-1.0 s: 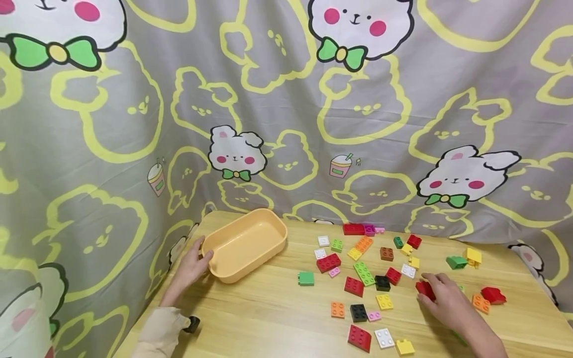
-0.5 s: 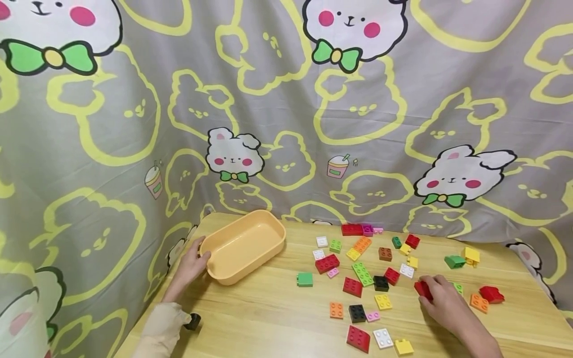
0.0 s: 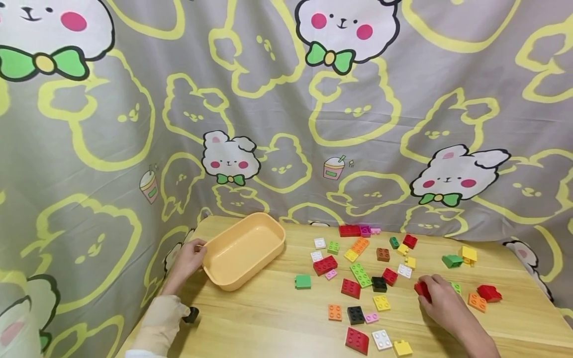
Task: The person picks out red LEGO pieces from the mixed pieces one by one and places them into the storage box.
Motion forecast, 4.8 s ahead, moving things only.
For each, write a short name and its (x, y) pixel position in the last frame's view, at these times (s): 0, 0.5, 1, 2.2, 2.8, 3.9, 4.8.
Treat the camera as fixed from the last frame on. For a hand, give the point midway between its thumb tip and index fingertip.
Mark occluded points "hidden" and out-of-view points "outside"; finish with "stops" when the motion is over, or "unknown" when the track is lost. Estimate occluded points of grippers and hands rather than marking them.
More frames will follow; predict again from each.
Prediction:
light orange plastic storage box: (244, 251) (257, 253) (269, 249) (277, 245) stops
small red LEGO piece: (421, 289) (420, 290) (417, 284) (318, 254) (280, 253) (263, 264) (266, 269)
left hand: (205, 249) (221, 256) (235, 257) (247, 256) stops
right hand: (423, 292) (424, 293) (414, 285) (315, 255) (278, 256) (266, 271) (265, 255)

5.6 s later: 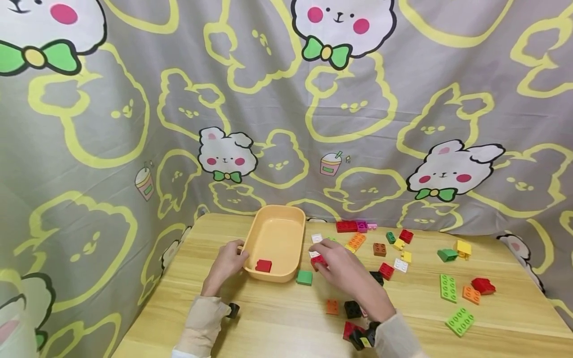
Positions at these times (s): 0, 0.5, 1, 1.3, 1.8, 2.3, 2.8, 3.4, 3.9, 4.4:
red curved LEGO piece: hidden hidden (343, 282) (344, 282) (343, 281) (339, 274) (322, 263) (292, 250) (281, 254) (280, 260)
right hand: (313, 261) (331, 272) (339, 285) (340, 287) (342, 286) (335, 278) (317, 266) (288, 252) (278, 258) (279, 265)

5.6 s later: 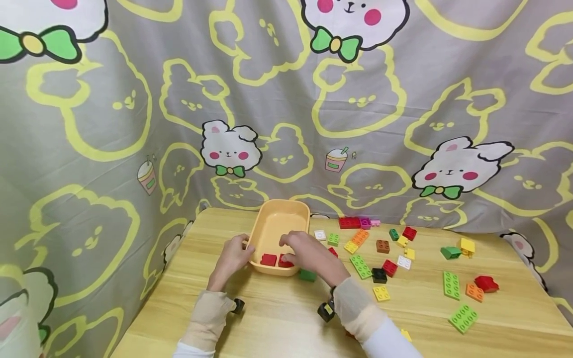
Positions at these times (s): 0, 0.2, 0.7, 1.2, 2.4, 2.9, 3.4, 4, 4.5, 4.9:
red curved LEGO piece: (356, 332) (356, 332) (356, 332) (356, 332) (355, 326) (351, 319) (340, 291) (310, 259) (294, 245) (287, 241)
right hand: (281, 254) (292, 254) (318, 274) (339, 308) (352, 334) (348, 325) (336, 293) (305, 262) (291, 248) (285, 247)

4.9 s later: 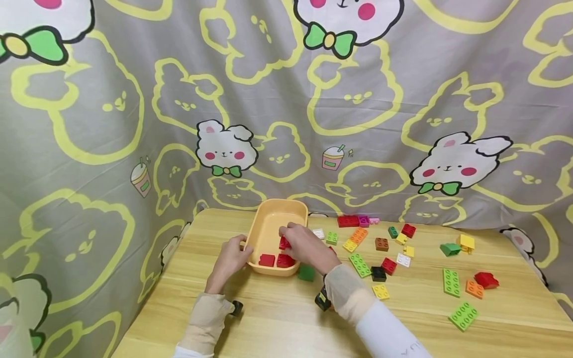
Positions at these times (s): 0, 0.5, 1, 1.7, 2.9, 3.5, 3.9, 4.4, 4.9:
right hand: (283, 247) (283, 247) (285, 248) (282, 240) (323, 256) (320, 262) (318, 261) (318, 260) (320, 256)

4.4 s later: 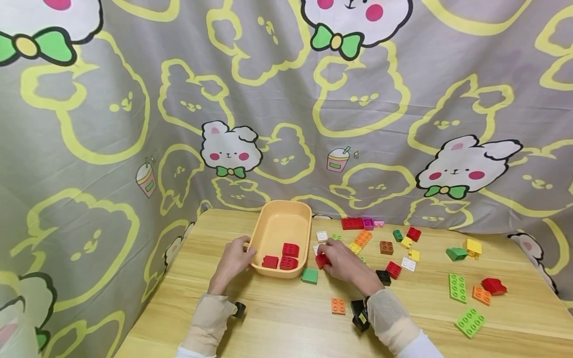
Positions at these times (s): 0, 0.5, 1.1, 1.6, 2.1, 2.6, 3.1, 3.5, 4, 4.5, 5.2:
red rectangular LEGO brick: (323, 260) (324, 255) (310, 243) (290, 241) (279, 240) (271, 240) (265, 243) (263, 244) (264, 245) (269, 247) (269, 247)
right hand: (322, 263) (324, 259) (308, 246) (290, 243) (280, 244) (276, 247) (270, 249) (267, 250) (268, 249) (273, 237) (309, 243)

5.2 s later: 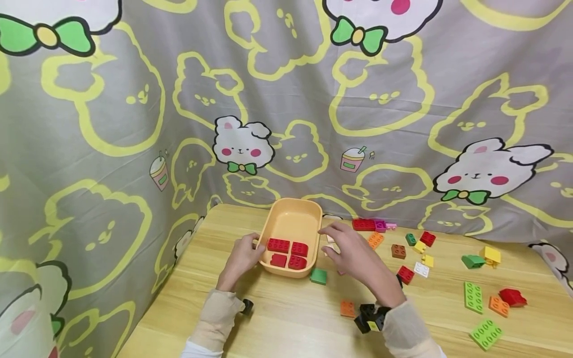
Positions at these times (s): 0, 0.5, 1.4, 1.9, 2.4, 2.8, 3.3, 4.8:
red square LEGO brick: (406, 274) (406, 274) (406, 274) (406, 273) (406, 272) (408, 271) (402, 264) (323, 237)
right hand: (321, 244) (354, 253) (400, 263) (404, 275) (403, 278) (405, 275) (399, 269) (319, 241)

